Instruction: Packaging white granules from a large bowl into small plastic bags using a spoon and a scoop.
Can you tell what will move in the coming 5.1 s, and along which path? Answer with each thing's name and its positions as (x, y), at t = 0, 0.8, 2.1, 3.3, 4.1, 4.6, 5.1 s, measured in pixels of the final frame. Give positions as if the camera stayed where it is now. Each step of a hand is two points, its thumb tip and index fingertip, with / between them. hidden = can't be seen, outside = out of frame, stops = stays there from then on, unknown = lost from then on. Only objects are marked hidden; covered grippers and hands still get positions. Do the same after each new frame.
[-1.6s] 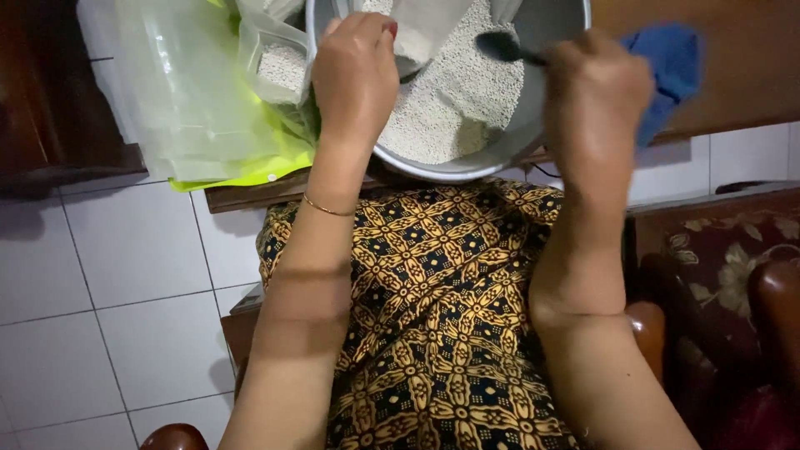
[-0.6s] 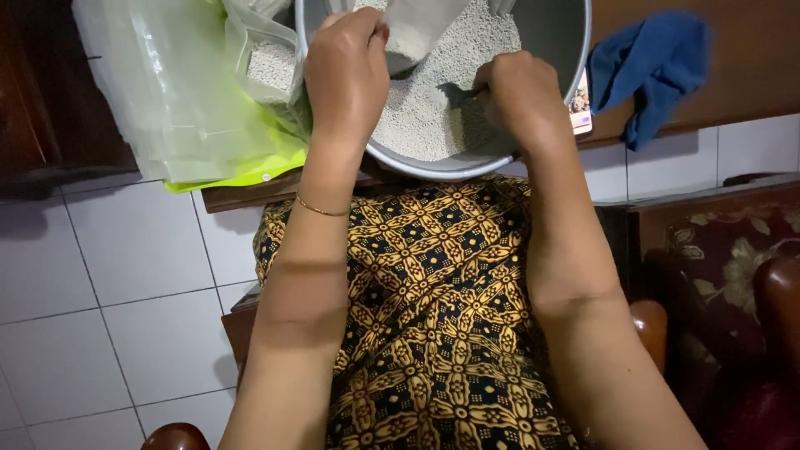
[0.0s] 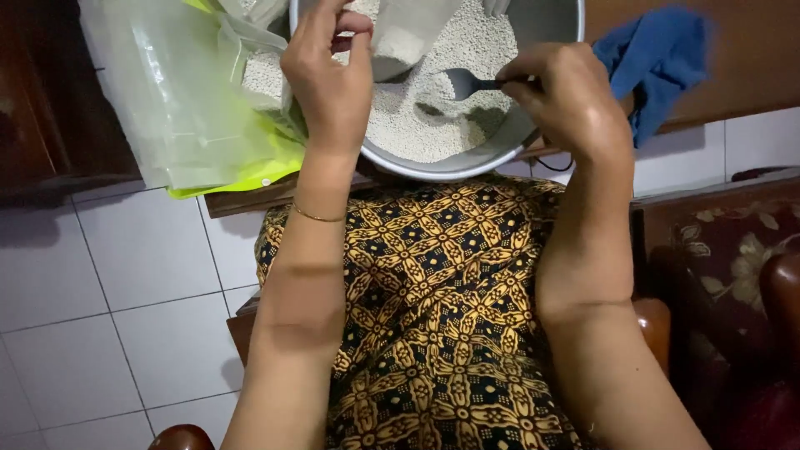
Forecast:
black plastic spoon: (475, 85) (556, 39) (466, 114) (440, 99) (513, 40) outside outside
small clear plastic bag: (408, 32) (421, 28) (412, 18) (412, 14) (420, 13) (423, 17) (415, 9)
left hand: (355, 25)/(364, 22) (383, 40)/(386, 14) (370, 38)/(382, 25) (370, 34)/(381, 22) (367, 41)/(379, 26) (372, 39)/(383, 26) (363, 29)/(377, 29)
right hand: (510, 86)/(501, 77) (587, 49)/(585, 42) (514, 115)/(494, 116) (470, 105)/(458, 107) (553, 44)/(540, 28) outside (561, 10)/outside

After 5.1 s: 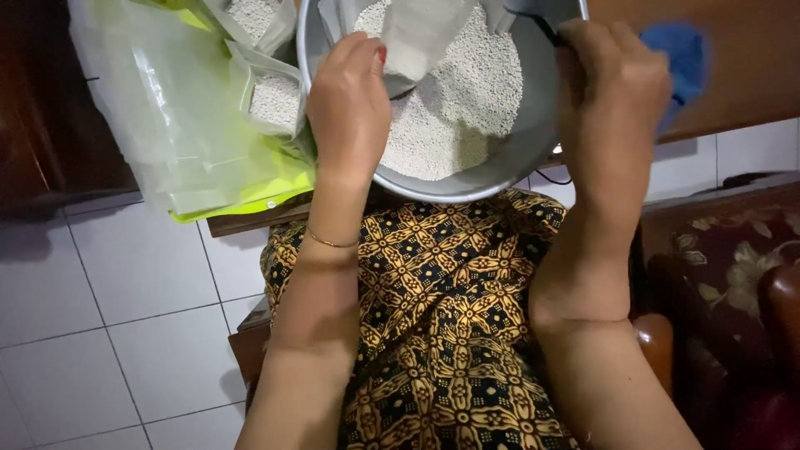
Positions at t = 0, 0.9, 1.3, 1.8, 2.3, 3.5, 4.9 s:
black plastic spoon: (540, 21) (464, 89) (481, 90) (570, 11) (595, 4) (492, 61) (568, 10)
small clear plastic bag: (422, 35) (413, 38) (415, 37) (444, 38) (432, 40) (425, 37) (442, 38)
left hand: (370, 55)/(384, 53) (363, 56)/(367, 48) (362, 58)/(365, 45) (375, 65)/(388, 50) (374, 61)/(384, 52) (367, 60)/(376, 53) (377, 64)/(390, 49)
right hand: (570, 47)/(561, 29) (493, 94)/(481, 95) (512, 93)/(505, 83) (618, 17)/(600, 17) (609, 11)/(591, 4) (536, 96)/(511, 76) (617, 30)/(599, 14)

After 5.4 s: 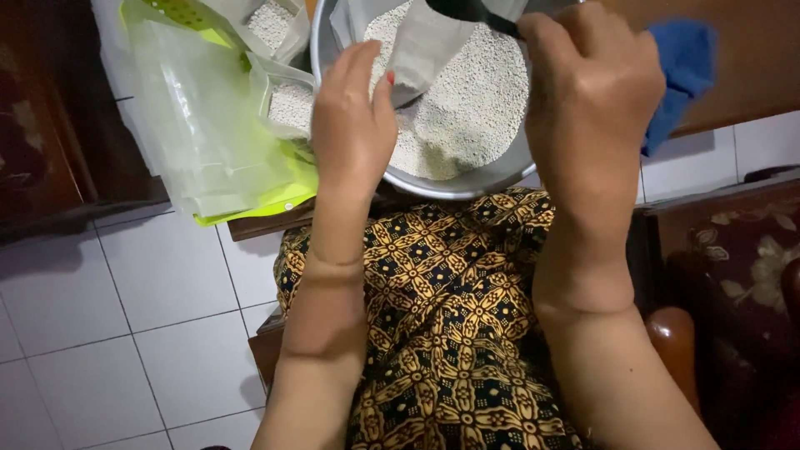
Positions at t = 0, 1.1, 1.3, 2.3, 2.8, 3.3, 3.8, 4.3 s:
black plastic spoon: (490, 19) (511, 45) (495, 79) (462, 108) (529, 87) outside (581, 12) (446, 111)
small clear plastic bag: (428, 48) (428, 48) (428, 48) (408, 58) (416, 49) (416, 46) (420, 48) (423, 40)
left hand: (381, 76)/(378, 43) (399, 137)/(414, 147) (407, 110)/(410, 119) (366, 68)/(380, 70) (367, 69)/(381, 68) (368, 72)/(384, 69) (373, 64)/(383, 60) (371, 75)/(383, 70)
right hand: (537, 26)/(526, 18) (549, 70)/(527, 55) (530, 87)/(518, 80) (498, 114)/(478, 108) (569, 89)/(561, 77) outside (629, 40)/(616, 42) (473, 124)/(461, 123)

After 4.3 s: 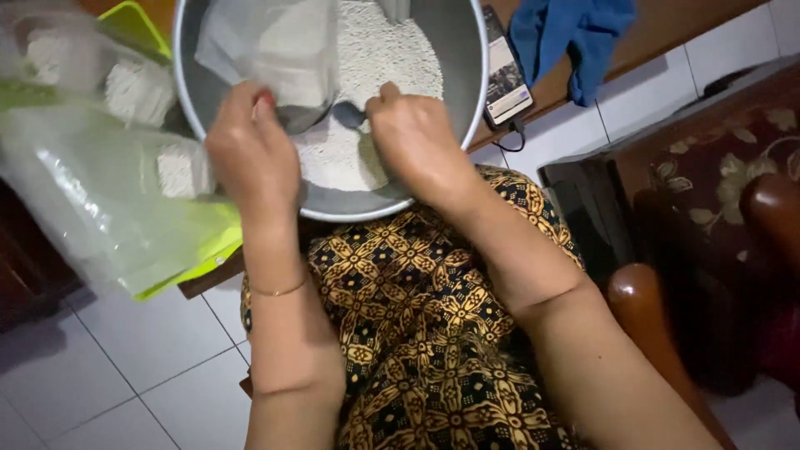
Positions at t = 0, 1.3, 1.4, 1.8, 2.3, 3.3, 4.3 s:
black plastic spoon: (358, 116) (372, 107) (372, 107) (372, 107) (372, 107) (358, 127) (366, 157)
blue cloth: (570, 35) (570, 35) (560, 26) (580, 29) (589, 33) (609, 43) (609, 43)
left hand: (259, 103)/(271, 94) (258, 109)/(265, 108) (259, 108)/(269, 105) (256, 109)/(266, 106) (258, 110)/(269, 105) (262, 109)/(274, 105) (263, 113)/(274, 111)

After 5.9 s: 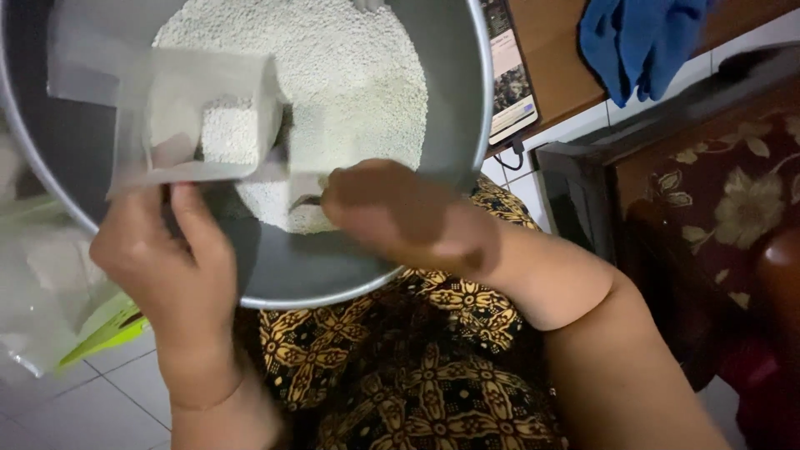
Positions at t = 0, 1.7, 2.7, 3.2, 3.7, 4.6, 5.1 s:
black plastic spoon: (312, 200) hidden (288, 200) (287, 199) (287, 194) (278, 192) (294, 211)
small clear plastic bag: (200, 119) (226, 114) (217, 97) (212, 96) (211, 97) (212, 100) (214, 105)
left hand: (176, 173)/(181, 142) (180, 166)/(202, 153) (177, 172)/(197, 162) (179, 172)/(196, 166) (178, 172)/(195, 165) stops

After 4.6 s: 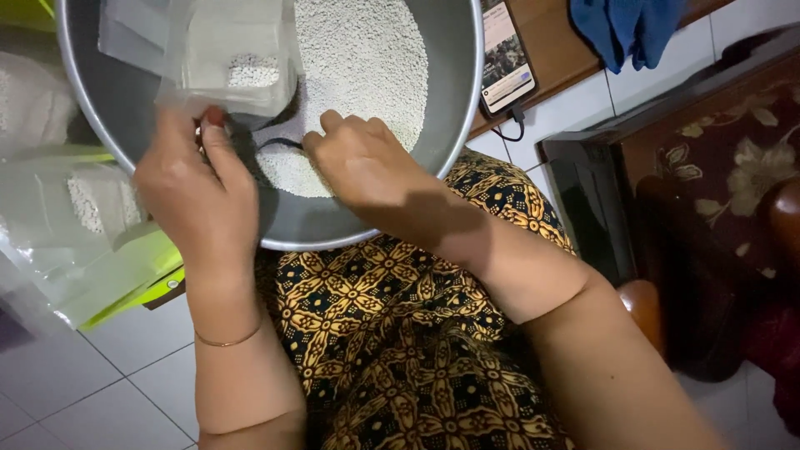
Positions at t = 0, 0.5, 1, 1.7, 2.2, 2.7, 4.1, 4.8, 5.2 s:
black plastic spoon: (290, 143) (306, 170) (297, 171) (299, 163) (368, 130) (285, 89) (293, 140) (314, 170) (299, 137)
small clear plastic bag: (232, 60) (235, 63) (235, 61) (240, 65) (256, 79) (265, 81) (242, 58) (243, 54) (244, 63)
left hand: (203, 128)/(216, 116) (205, 129)/(217, 114) (206, 129)/(217, 114) (206, 130)/(217, 116) (207, 132)/(218, 120) (218, 132)/(230, 118) (219, 124)/(219, 121) (228, 125)/(228, 118) (225, 137)/(230, 130)
right hand: (332, 160)/(325, 165) (339, 167)/(340, 183) (334, 172)/(319, 170) (329, 162)/(331, 170) (419, 129)/(399, 114) (347, 77)/(326, 66) (329, 147)/(320, 152) (344, 159)/(343, 171) (334, 132)/(328, 150)

